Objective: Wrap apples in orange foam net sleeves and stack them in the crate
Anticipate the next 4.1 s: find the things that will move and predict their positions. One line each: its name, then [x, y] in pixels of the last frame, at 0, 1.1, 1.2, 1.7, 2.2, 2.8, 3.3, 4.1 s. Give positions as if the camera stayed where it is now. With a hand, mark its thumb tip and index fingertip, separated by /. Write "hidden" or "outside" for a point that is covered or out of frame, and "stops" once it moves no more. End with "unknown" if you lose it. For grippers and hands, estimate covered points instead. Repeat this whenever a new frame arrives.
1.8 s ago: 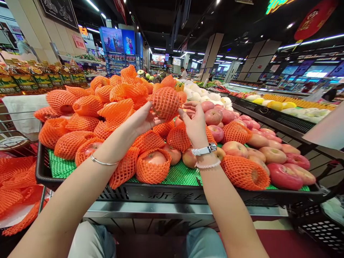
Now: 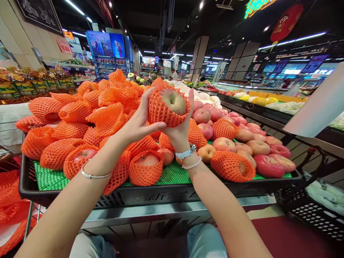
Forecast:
apple in orange foam net: [168, 106] [170, 111] [181, 121] [211, 161] [206, 165] [203, 166] [204, 170] [204, 170]
orange foam net sleeve: hidden hidden hidden hidden [118, 95] [130, 95] [155, 112] [160, 122]
left hand: [168, 125]/[159, 90] [166, 131]/[164, 89] [165, 128]/[168, 98] [150, 110]/[147, 102] [132, 99]/[131, 94] [133, 101]/[136, 88] [148, 96]/[151, 100] [157, 107]/[156, 108]
right hand: [151, 120]/[187, 86] [169, 120]/[179, 97] [173, 130]/[186, 107] [202, 172]/[207, 148] [196, 179]/[205, 152] [188, 162]/[186, 149] [160, 113]/[158, 111] [168, 110]/[174, 104]

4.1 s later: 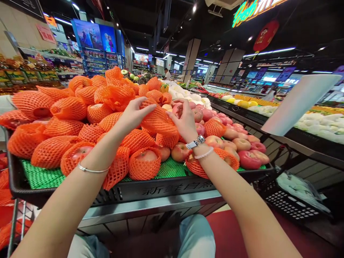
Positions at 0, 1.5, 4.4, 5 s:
orange foam net sleeve: [159, 120] hidden [154, 108] [151, 107]
red-yellow apple: [214, 143] [212, 141] [164, 109] [158, 109]
right hand: [166, 109]/[171, 104] [204, 143]/[213, 138] [171, 96]/[164, 99] [167, 97]/[157, 102]

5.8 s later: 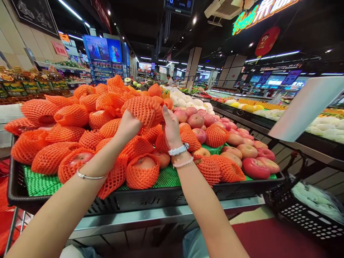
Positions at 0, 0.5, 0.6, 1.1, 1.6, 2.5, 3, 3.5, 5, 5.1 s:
orange foam net sleeve: [144, 111] [136, 114] [140, 115] [144, 113] [159, 108] [153, 108] [162, 119] [145, 110] [171, 121] [188, 122]
red-yellow apple: [148, 113] [138, 115] [142, 115] [145, 114] [159, 110] [153, 109] [164, 117] [146, 111] [173, 121] [190, 120]
right hand: [162, 106]/[159, 116] [147, 116]/[150, 116] [151, 114]/[153, 115] [160, 108]/[160, 110] [169, 105]/[165, 104] [174, 108]/[162, 100] [181, 109]/[165, 101] [153, 114]/[159, 97] [167, 123]/[187, 108] [178, 131]/[198, 108]

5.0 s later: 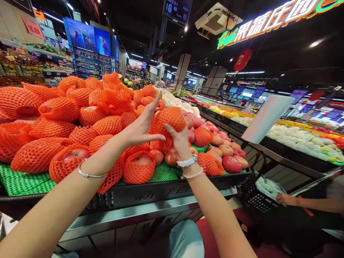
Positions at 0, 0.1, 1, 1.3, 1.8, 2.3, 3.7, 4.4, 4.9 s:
orange foam net sleeve: [171, 121] [184, 122] [199, 142] [205, 142] stops
red-yellow apple: [172, 121] [187, 121] [199, 142] stops
orange foam net sleeve: hidden hidden [113, 100] [115, 100] [118, 103] [130, 109] [139, 113] [150, 116] [151, 109]
left hand: [165, 138]/[165, 97] [164, 132]/[163, 97] [136, 106]/[136, 101] [110, 104]/[114, 104] [113, 102]/[115, 101] [117, 95]/[117, 88] [123, 110]/[125, 103] [152, 119]/[141, 121] [145, 108]/[143, 108]
right hand: [166, 123]/[182, 110] [174, 130]/[192, 111] [193, 139]/[196, 127] [161, 120]/[159, 113] [143, 124]/[141, 127] [135, 126]/[144, 108] [153, 116]/[161, 112] [157, 118]/[155, 114] [162, 113]/[164, 110]

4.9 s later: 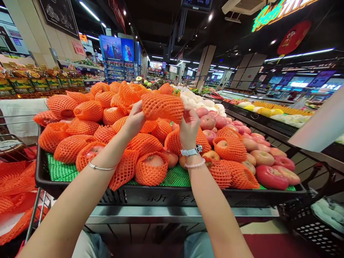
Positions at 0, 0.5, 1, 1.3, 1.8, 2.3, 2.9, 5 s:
orange foam net sleeve: [163, 108] [160, 111] [158, 116] [154, 111] [146, 108] [141, 105] [139, 103] [153, 111]
pink-red apple: [189, 116] [189, 116] [189, 116] [189, 116] [189, 116] [189, 116] [186, 114] [162, 108]
left hand: [156, 107]/[155, 106] [158, 114]/[157, 105] [168, 122]/[167, 117] [162, 112]/[163, 105] [150, 97]/[155, 99] [150, 100]/[149, 98] [145, 96]/[144, 96] [152, 124]/[151, 117]
right hand: [176, 111]/[178, 108] [163, 123]/[169, 101] [158, 127]/[162, 104] [156, 122]/[165, 102] [152, 121]/[158, 108] [182, 115]/[185, 106] [182, 118]/[193, 107] [149, 110]/[158, 105]

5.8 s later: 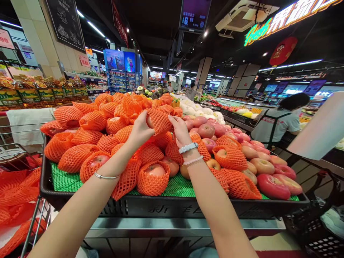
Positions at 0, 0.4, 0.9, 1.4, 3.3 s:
orange foam net sleeve: [159, 121] [141, 115] [144, 116] [140, 115] [149, 111]
pink-red apple: [160, 122] [141, 116] [145, 116] [141, 116] [151, 113]
left hand: [153, 129]/[151, 121] [138, 119]/[136, 115] [140, 114]/[137, 115] [136, 108]/[139, 115] [156, 121]/[140, 100]
right hand: [167, 114]/[169, 118] [145, 130]/[155, 123] [155, 126]/[158, 118] [149, 126]/[158, 117] [166, 115]/[154, 115]

